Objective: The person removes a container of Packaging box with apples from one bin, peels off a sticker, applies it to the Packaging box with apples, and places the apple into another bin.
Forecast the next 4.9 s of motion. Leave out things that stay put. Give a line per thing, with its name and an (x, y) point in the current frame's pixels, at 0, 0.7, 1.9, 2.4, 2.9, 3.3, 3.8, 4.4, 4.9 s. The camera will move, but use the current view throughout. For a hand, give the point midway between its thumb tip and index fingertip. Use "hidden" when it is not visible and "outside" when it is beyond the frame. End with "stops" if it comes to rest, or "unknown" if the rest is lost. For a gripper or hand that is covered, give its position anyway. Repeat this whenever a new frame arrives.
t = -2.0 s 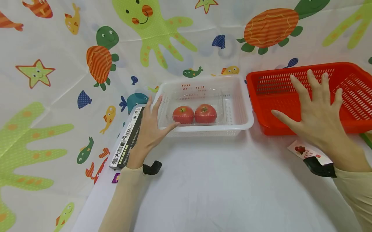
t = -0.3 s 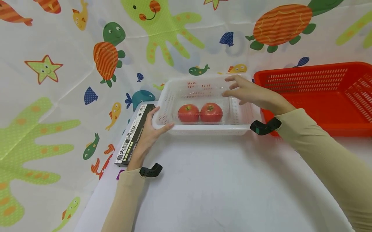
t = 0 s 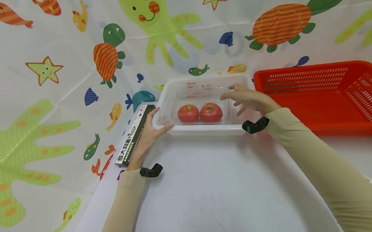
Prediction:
clear plastic box with two apples: (201, 107) (201, 107) hidden (195, 105) (194, 103) (194, 103) (196, 97) (202, 122) (220, 170)

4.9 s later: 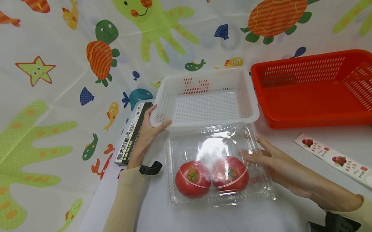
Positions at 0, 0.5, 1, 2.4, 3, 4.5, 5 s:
clear plastic box with two apples: (218, 166) (229, 166) (230, 161) (227, 159) stops
left hand: (158, 113) (159, 113) (159, 113) (159, 113) (157, 114) (191, 147) (190, 147)
right hand: (247, 142) (255, 149) (256, 145) (255, 146) (274, 143) unknown

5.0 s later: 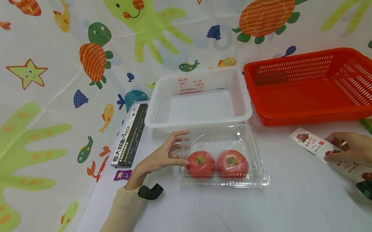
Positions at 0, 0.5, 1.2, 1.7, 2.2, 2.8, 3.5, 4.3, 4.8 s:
white strip of apple labels: hidden hidden (264, 125) (250, 116) (239, 115) (226, 122) (221, 122) (221, 129) (217, 129)
apple label sticker: hidden hidden (247, 101) (245, 90) (240, 90) (228, 97) (224, 95) (225, 109) (223, 111)
left hand: (185, 147) (185, 146) (185, 146) (184, 145) (202, 128) (216, 129) (216, 115) stops

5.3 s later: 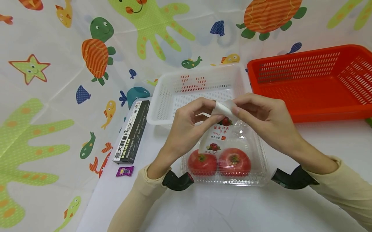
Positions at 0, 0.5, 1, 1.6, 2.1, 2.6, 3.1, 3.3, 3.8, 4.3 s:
white strip of apple labels: (220, 126) (220, 130) (184, 119) (165, 137) (162, 157) (167, 161) (168, 161) (169, 160) (168, 160) (167, 167)
apple label sticker: (230, 106) (236, 101) (237, 108) (242, 116) (238, 119) (235, 121) (234, 122) (233, 122) (232, 123) (231, 118)
left hand: (219, 114) (217, 118) (176, 113) (159, 134) (160, 151) (167, 154) (170, 152) (170, 151) (168, 148) (184, 141)
right hand: (229, 110) (237, 104) (244, 106) (251, 113) (247, 116) (244, 117) (243, 118) (241, 117) (238, 119) (239, 115)

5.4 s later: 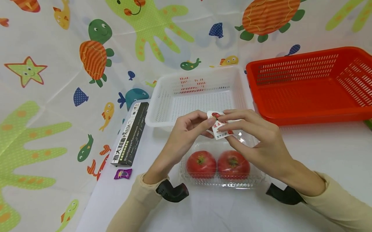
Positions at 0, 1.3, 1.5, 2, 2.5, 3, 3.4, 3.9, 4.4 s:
apple label sticker: (220, 125) (218, 142) (218, 146) (219, 150) (218, 151) (219, 152) (219, 151) stops
left hand: (211, 123) (210, 140) (211, 144) (212, 149) (211, 150) (211, 151) (212, 150) (211, 148) (212, 147)
right hand: (220, 134) (219, 142) (219, 146) (217, 149) (217, 151) (218, 151) (218, 151) (217, 149) (218, 145)

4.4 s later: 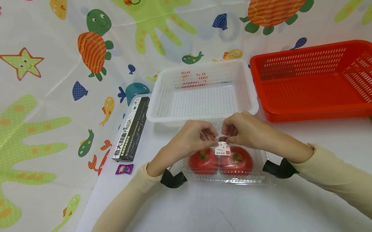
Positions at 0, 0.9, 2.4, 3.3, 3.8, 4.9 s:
left hand: (215, 143) (211, 137) (203, 152) (211, 160) (208, 162) (189, 141)
right hand: (222, 141) (220, 135) (225, 148) (228, 157) (230, 161) (255, 136)

